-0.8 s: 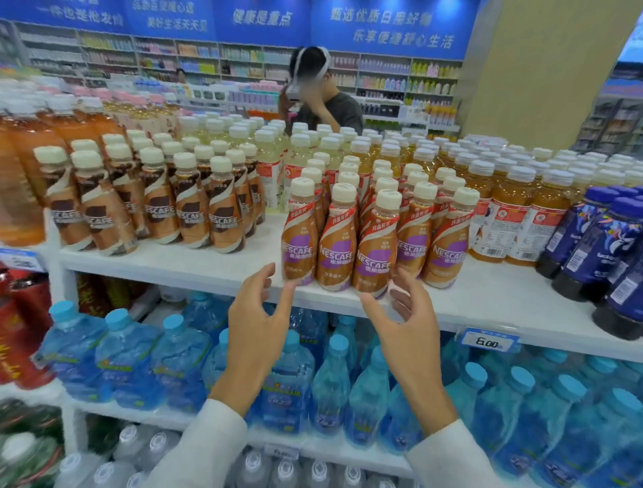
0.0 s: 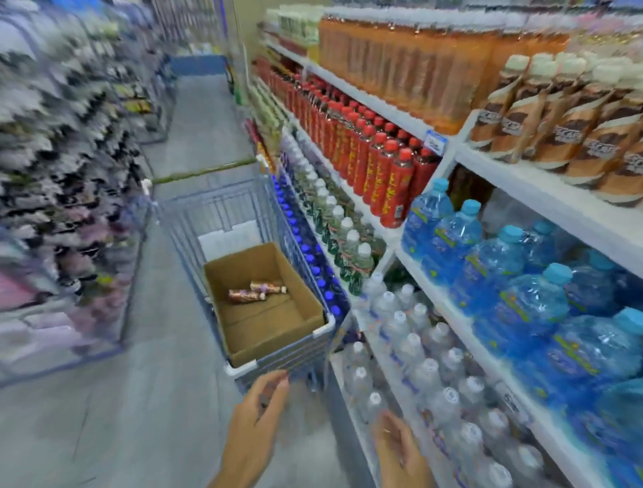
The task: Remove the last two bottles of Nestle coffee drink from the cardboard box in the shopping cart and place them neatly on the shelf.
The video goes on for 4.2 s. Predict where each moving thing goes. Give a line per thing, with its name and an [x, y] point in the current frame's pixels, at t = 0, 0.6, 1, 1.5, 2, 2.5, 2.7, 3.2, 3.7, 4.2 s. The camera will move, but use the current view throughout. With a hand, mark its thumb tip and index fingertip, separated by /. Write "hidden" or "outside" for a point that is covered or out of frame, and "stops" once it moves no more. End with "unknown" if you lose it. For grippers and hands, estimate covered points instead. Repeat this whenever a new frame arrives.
Nescafe coffee bottle with purple label: [246, 296] [246, 296] [246, 296] [246, 296] [246, 296] [248, 299] [243, 292] [215, 260] [210, 241] [245, 215]
Nescafe coffee bottle with purple label: [267, 288] [267, 288] [267, 288] [267, 288] [267, 288] [267, 288] [267, 288] [267, 288] [258, 280] [284, 239]
left hand: [282, 387]/[287, 379] [178, 354]/[182, 348] [168, 329]/[170, 321] [199, 267]/[204, 264] [236, 267]/[237, 265] [242, 301]/[244, 296] [239, 295]/[235, 295] [222, 255]/[219, 262] [217, 238]/[214, 243] [250, 214]/[255, 219]
right hand: [365, 432]/[371, 416] [256, 356]/[260, 347] [233, 330]/[234, 325] [248, 272]/[250, 272] [266, 286]/[269, 284] [249, 301]/[252, 299] [252, 292]/[253, 291] [257, 277]/[256, 289] [249, 270]/[251, 280] [267, 230]/[278, 241]

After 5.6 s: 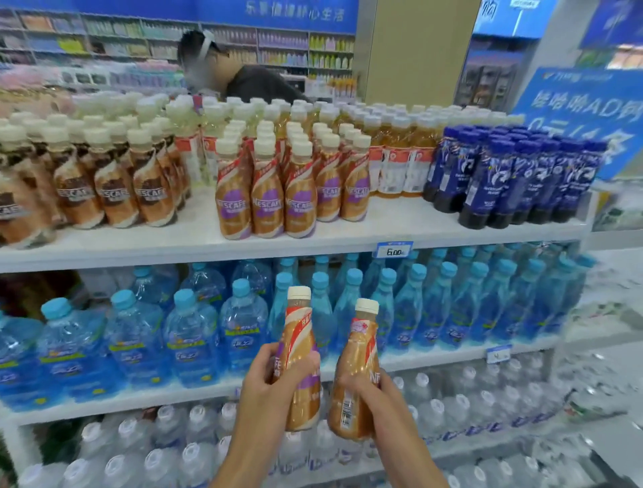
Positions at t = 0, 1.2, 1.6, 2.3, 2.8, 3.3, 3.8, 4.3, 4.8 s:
Nescafe coffee bottle with purple label: [299, 359] [349, 192] [344, 197] [342, 193] [339, 193] [335, 192] stops
Nescafe coffee bottle with purple label: [357, 370] [375, 195] [375, 196] [373, 194] [370, 193] [366, 191] stops
left hand: [325, 357]/[305, 342] [363, 200]/[326, 179] [362, 234]/[330, 198] [359, 230]/[329, 205] [352, 232]/[329, 210] [348, 229]/[326, 210] [345, 229]/[325, 212] stops
right hand: [339, 382]/[343, 361] [361, 203]/[377, 187] [367, 219]/[381, 189] [367, 222]/[382, 195] [367, 219]/[381, 194] [360, 218]/[379, 195] [355, 217]/[377, 196] stops

